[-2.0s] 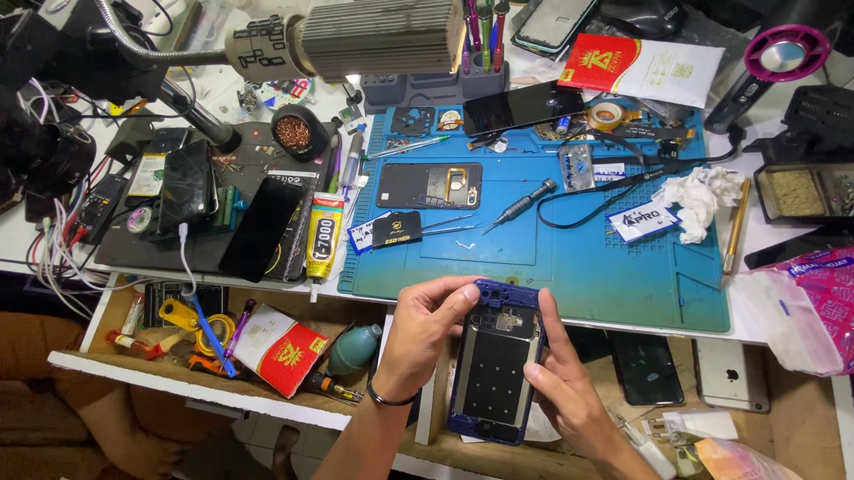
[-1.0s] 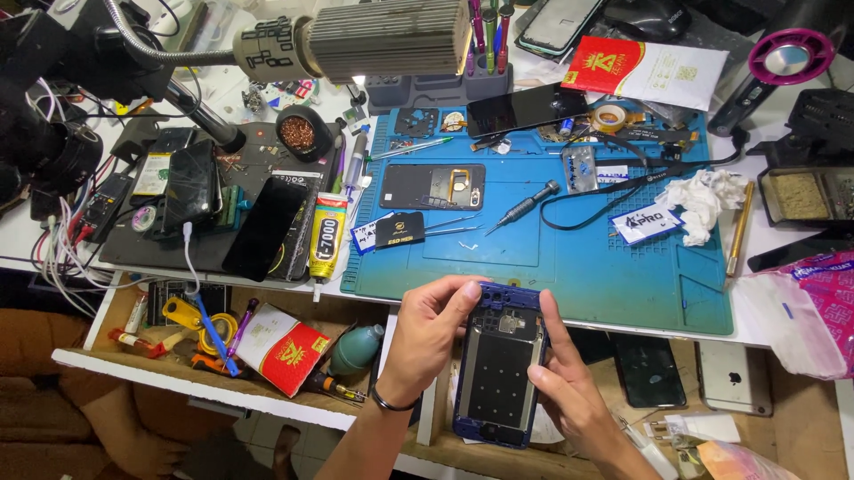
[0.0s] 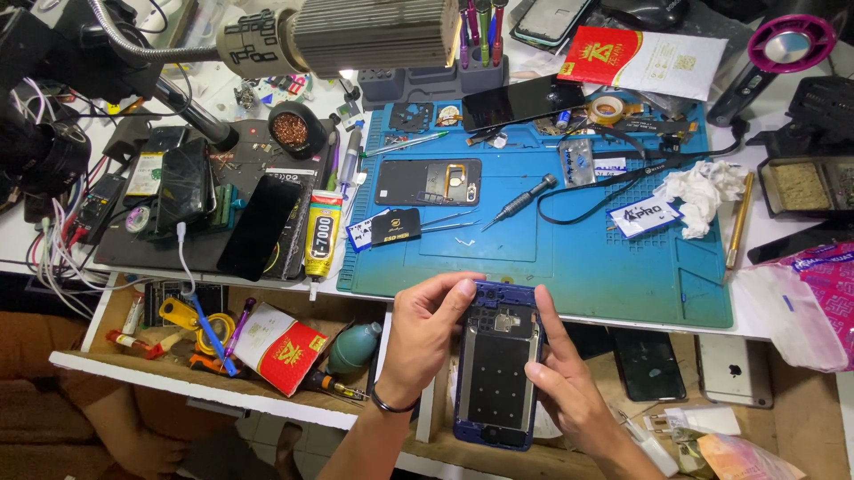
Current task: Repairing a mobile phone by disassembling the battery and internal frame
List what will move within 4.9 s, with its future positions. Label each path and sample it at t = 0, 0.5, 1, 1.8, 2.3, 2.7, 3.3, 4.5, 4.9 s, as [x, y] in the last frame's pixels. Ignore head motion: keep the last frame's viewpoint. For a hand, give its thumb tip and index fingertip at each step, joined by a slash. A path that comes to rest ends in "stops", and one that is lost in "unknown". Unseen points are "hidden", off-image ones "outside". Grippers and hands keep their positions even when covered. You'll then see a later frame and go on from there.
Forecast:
blue phone frame: [498, 364] [496, 368] [493, 368] [498, 363] [499, 368] [497, 371] [495, 372] [478, 395] [480, 399]
left hand: [472, 284]/[486, 283] [466, 297]/[478, 281] [463, 311]/[479, 297] [468, 310]/[482, 294] [465, 314]/[479, 304] [464, 309]/[477, 293] [460, 301]/[473, 297] [475, 325]/[485, 327] [491, 324]/[463, 342]
right hand: [531, 365]/[539, 289] [528, 370]/[541, 290] [525, 371]/[545, 295] [517, 370]/[548, 293] [514, 378]/[548, 298] [513, 381]/[548, 299] [508, 380]/[536, 297] [492, 399]/[503, 311] [492, 401]/[511, 307]

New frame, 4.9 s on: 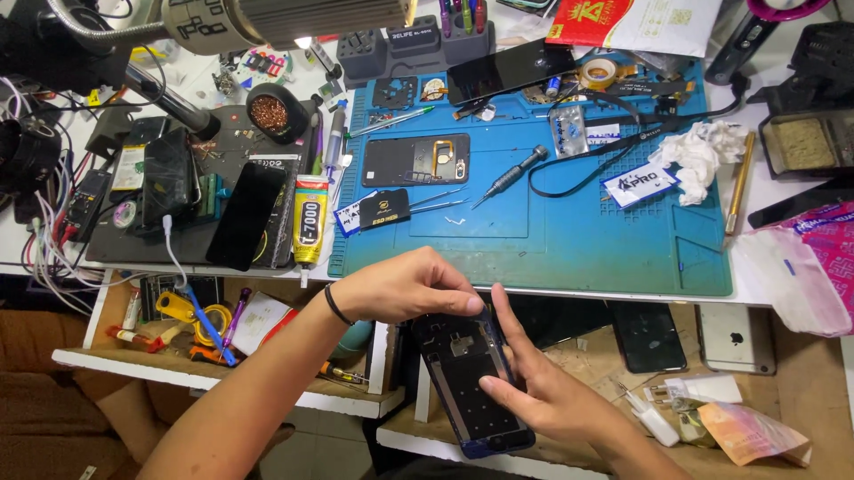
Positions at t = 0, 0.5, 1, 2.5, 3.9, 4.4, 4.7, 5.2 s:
blue phone frame: [474, 381] [471, 382] [512, 320] [557, 257] [529, 264] stops
orange-pink banknote: [750, 433] [750, 433] [750, 433] [750, 433] [770, 408] [695, 424] [620, 369] [608, 316]
left hand: [480, 305]/[453, 325] [479, 303]/[449, 322] [497, 357]/[431, 253] [517, 312]/[536, 191] [555, 447]/[552, 455] [562, 455]/[578, 415] [545, 420]/[562, 355] [530, 386]/[545, 371]
right hand: [485, 383]/[502, 287] [485, 380]/[499, 284] [522, 320]/[583, 248] [615, 280]/[680, 250] [794, 384]/[778, 375] [670, 386]/[672, 393] [623, 319]/[597, 338] [613, 252]/[633, 302]

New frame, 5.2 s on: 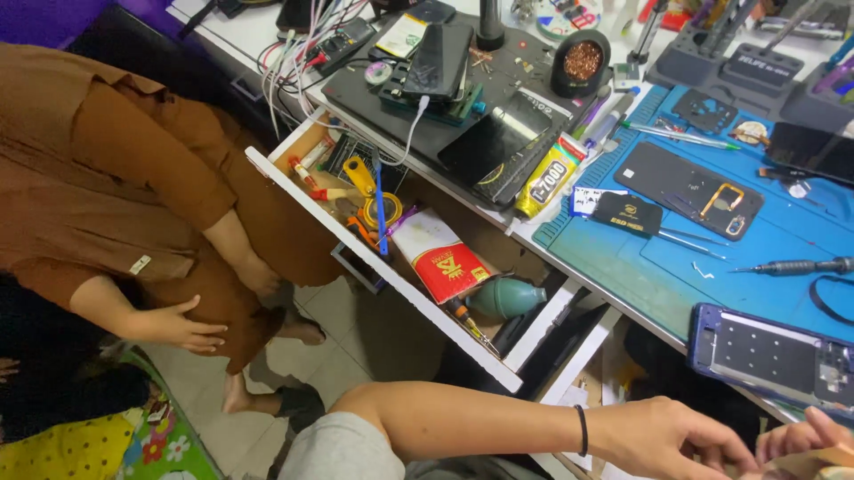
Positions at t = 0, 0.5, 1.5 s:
orange-pink banknote: [817, 467] [722, 358] [454, 209]
left hand: [723, 478]/[744, 475] [670, 330]/[688, 323] [412, 214]/[427, 239]
right hand: [814, 403]/[802, 463] [771, 458]/[849, 389] outside/[803, 394]

